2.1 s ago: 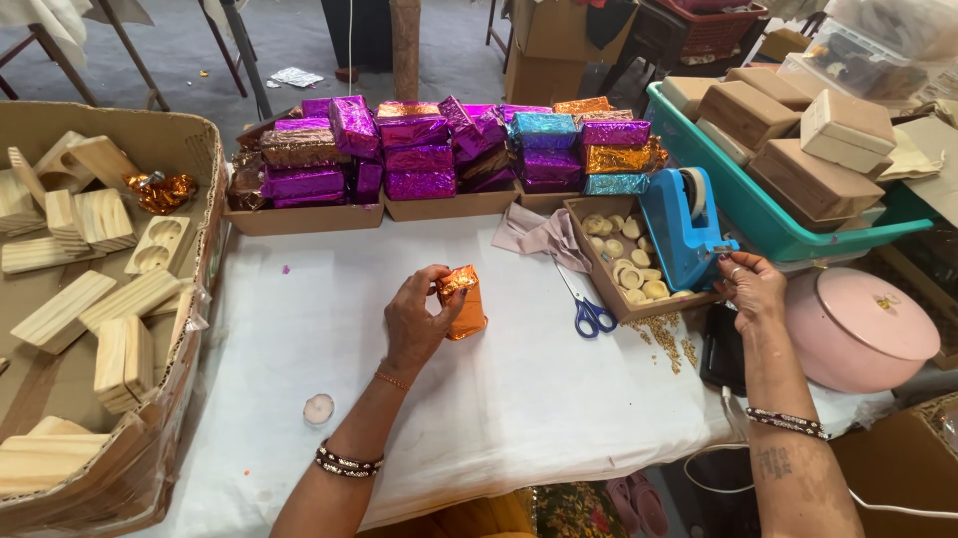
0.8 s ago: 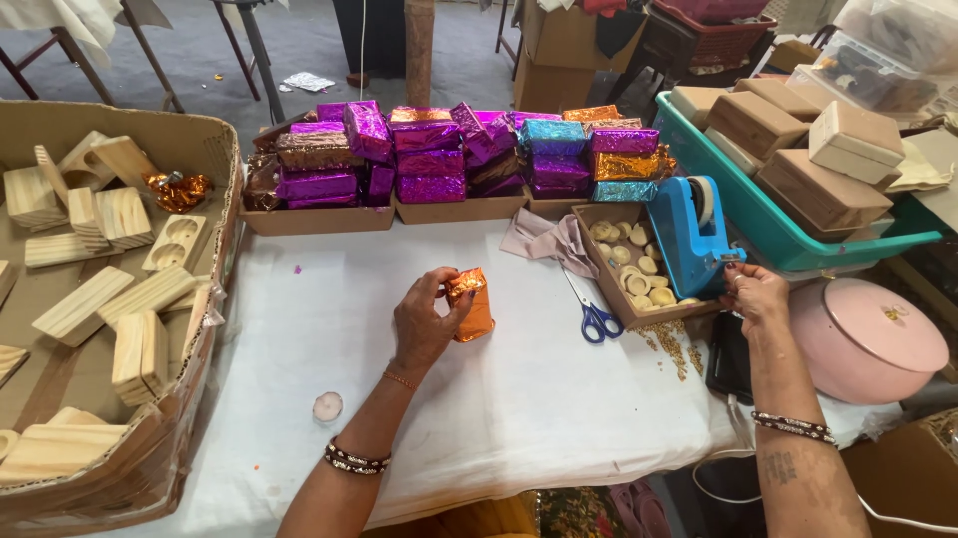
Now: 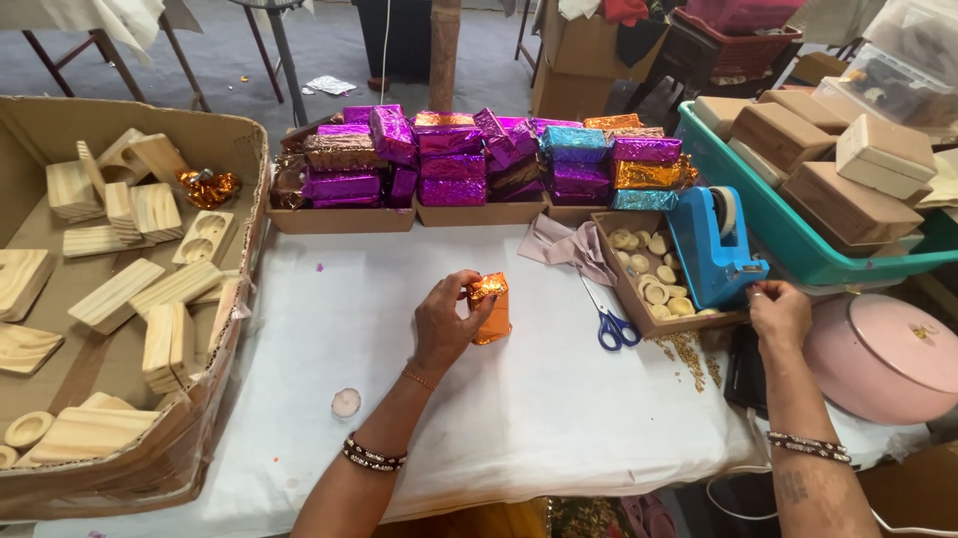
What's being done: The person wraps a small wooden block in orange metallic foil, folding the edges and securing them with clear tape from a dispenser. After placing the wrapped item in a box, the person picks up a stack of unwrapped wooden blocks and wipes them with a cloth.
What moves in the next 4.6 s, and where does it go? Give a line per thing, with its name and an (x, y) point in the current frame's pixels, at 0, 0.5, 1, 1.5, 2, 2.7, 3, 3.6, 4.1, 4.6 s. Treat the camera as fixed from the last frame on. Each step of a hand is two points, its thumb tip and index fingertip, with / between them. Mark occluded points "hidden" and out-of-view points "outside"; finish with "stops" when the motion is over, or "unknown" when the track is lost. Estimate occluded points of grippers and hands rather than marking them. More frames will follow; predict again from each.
wooden block wrapped in orange foil: (489, 308) (491, 308) (495, 306) (497, 303) (499, 304) (501, 293) (502, 291) (495, 299) (501, 294) (493, 296)
piece of clear tape: (753, 282) (603, 298) (505, 300) hidden hidden hidden hidden hidden hidden hidden
left hand: (490, 295)/(475, 277) (495, 299)/(481, 285) (494, 301)/(490, 287) (497, 306)/(490, 292) (495, 308)/(490, 295) (497, 307)/(493, 287) (498, 304)/(494, 283) (490, 300)/(487, 280) (495, 304)/(493, 282) (500, 305)/(469, 259)
right hand: (751, 284)/(756, 288) (610, 306)/(603, 291) (504, 302)/(503, 301) (506, 301)/(507, 299) (505, 304)/(519, 297) (508, 297)/(518, 291) (510, 297)/(518, 289) (521, 294)/(531, 279) (509, 295)/(515, 278) (506, 301)/(511, 284)

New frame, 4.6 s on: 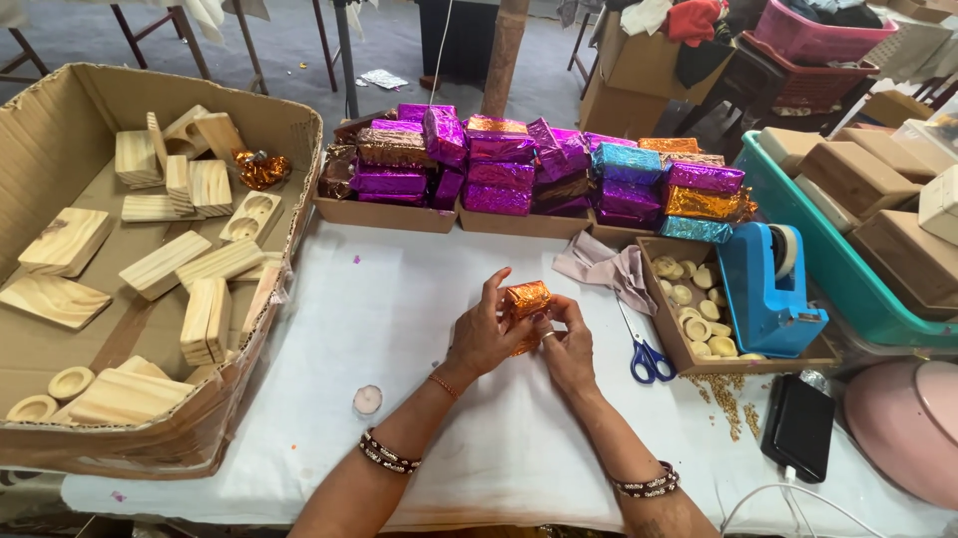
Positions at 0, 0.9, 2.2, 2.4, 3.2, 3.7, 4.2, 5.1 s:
wooden block wrapped in orange foil: (525, 309) (500, 293) (536, 310) (535, 309) (531, 308) (533, 311) (527, 316) (527, 306)
left hand: (532, 320)/(506, 269) (497, 286)/(498, 279) (529, 319)/(522, 283) (535, 323)/(525, 290) (536, 325)/(525, 288) (536, 322)/(529, 311) (535, 323)/(516, 291) (532, 314)/(519, 304)
right hand: (538, 316)/(544, 299) (549, 307)/(541, 300) (548, 313)/(550, 288) (538, 321)/(542, 287) (542, 320)/(545, 284) (527, 335)/(537, 289) (533, 340)/(536, 292) (537, 325)/(542, 289)

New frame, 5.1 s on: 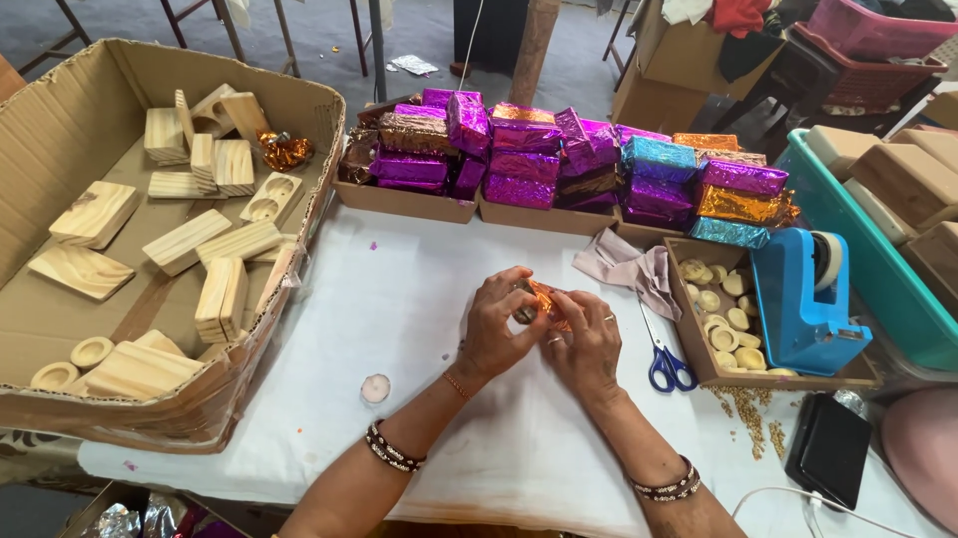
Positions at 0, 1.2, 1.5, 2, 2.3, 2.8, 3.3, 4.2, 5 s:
left hand: (546, 316)/(534, 305) (536, 312)/(526, 284) (527, 314)/(529, 277) (526, 320)/(528, 313) (533, 325)/(532, 320) (537, 322)/(527, 278) (542, 327)/(533, 288) (516, 292)/(522, 287) (544, 316)/(519, 286)
right hand: (552, 327)/(559, 291) (553, 318)/(568, 288) (555, 326)/(558, 286) (561, 342)/(550, 299) (554, 341)/(550, 303) (546, 334)/(555, 297) (549, 336)/(556, 294) (558, 330)/(564, 298) (564, 325)/(579, 300)

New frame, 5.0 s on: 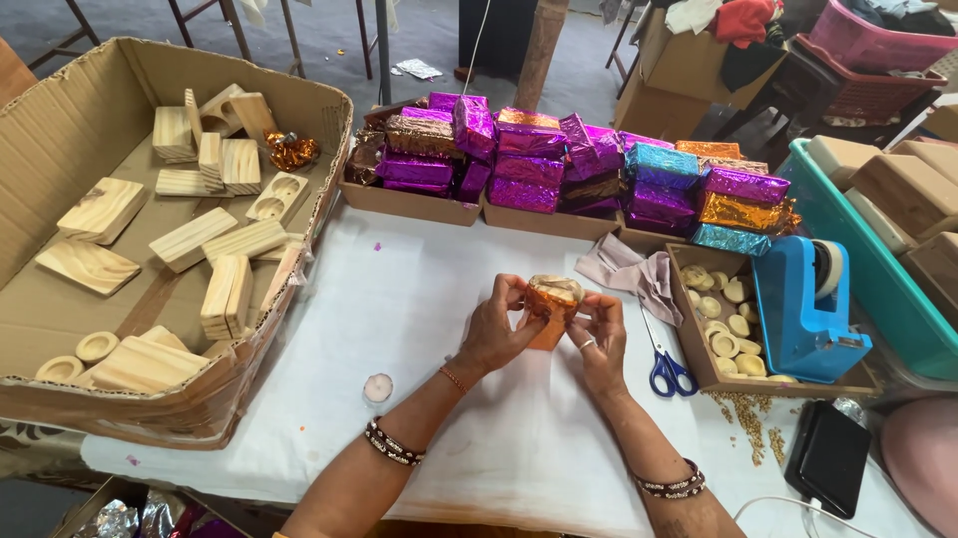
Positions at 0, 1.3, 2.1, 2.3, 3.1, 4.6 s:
left hand: (548, 317)/(523, 287) (561, 323)/(542, 293) (544, 320)/(547, 286) (542, 321)/(553, 308) (536, 312)/(547, 303) (551, 323)/(556, 312)
right hand: (567, 326)/(583, 302) (573, 326)/(580, 296) (569, 324)/(580, 297) (565, 324)/(575, 296) (583, 317)/(579, 306) (568, 322)/(566, 318)

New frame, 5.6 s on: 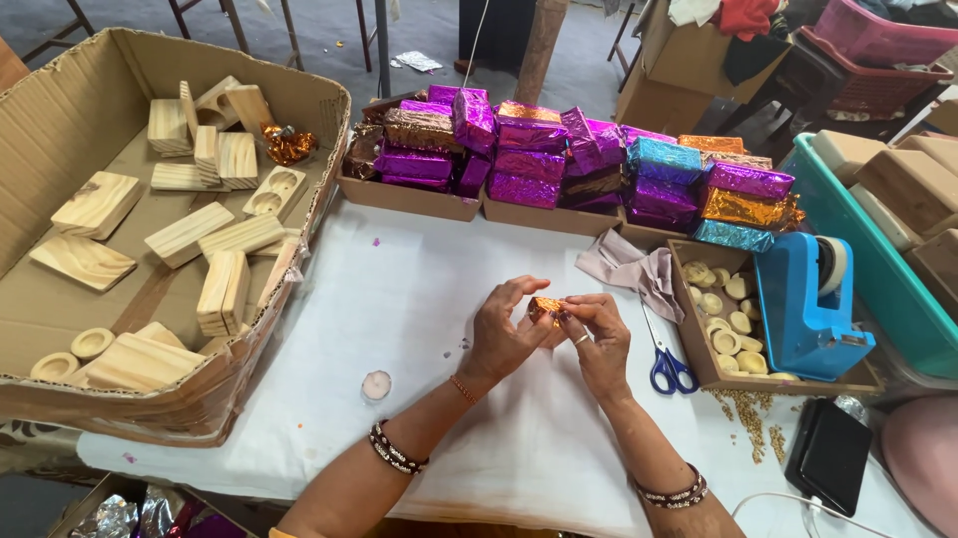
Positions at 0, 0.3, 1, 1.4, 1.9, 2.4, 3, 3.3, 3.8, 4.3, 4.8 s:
left hand: (545, 314)/(544, 285) (545, 312)/(547, 304) (545, 316)/(549, 308) (552, 319)/(552, 309) (545, 313)/(546, 292) (550, 312)/(557, 302) (545, 309)/(548, 302) (554, 312)/(553, 307) (539, 302)/(541, 301) (538, 299)/(539, 296) (554, 315)/(550, 311)
right hand: (565, 318)/(562, 308) (564, 316)/(561, 308) (568, 320)/(562, 308) (563, 321)/(560, 312) (579, 311)/(575, 303) (571, 315)/(566, 306) (581, 313)/(576, 292) (571, 318)/(566, 307) (597, 304)/(584, 286) (568, 315)/(571, 287) (574, 315)/(569, 307)

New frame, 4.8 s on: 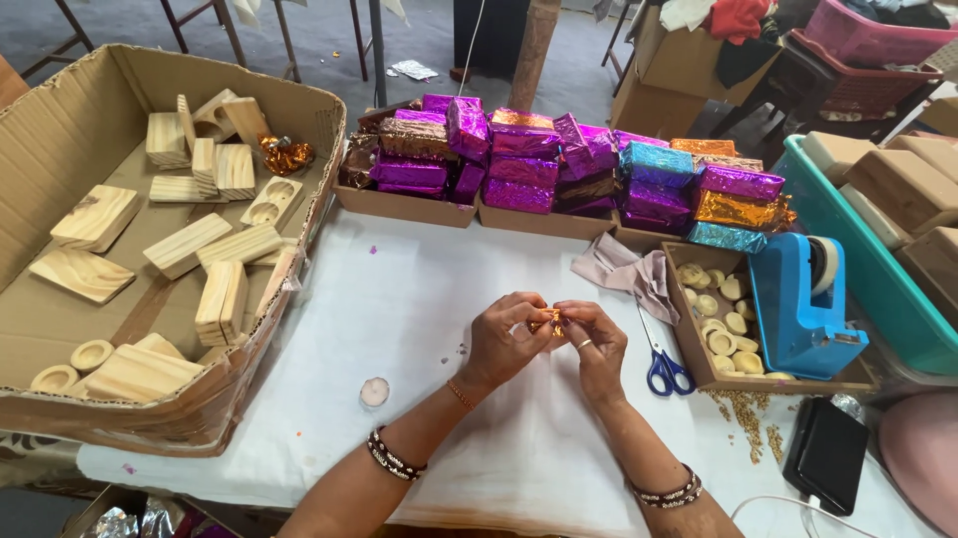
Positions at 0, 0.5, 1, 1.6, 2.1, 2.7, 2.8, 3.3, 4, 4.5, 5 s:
right hand: (568, 322)/(562, 314) (572, 319)/(566, 311) (563, 321)/(561, 316) (560, 322)/(558, 315) (561, 320)/(558, 313) (567, 318)/(573, 293) (594, 309)/(595, 289) (781, 328)/(775, 323) (835, 310)/(839, 320) (845, 307)/(844, 305) (839, 321)/(844, 318)

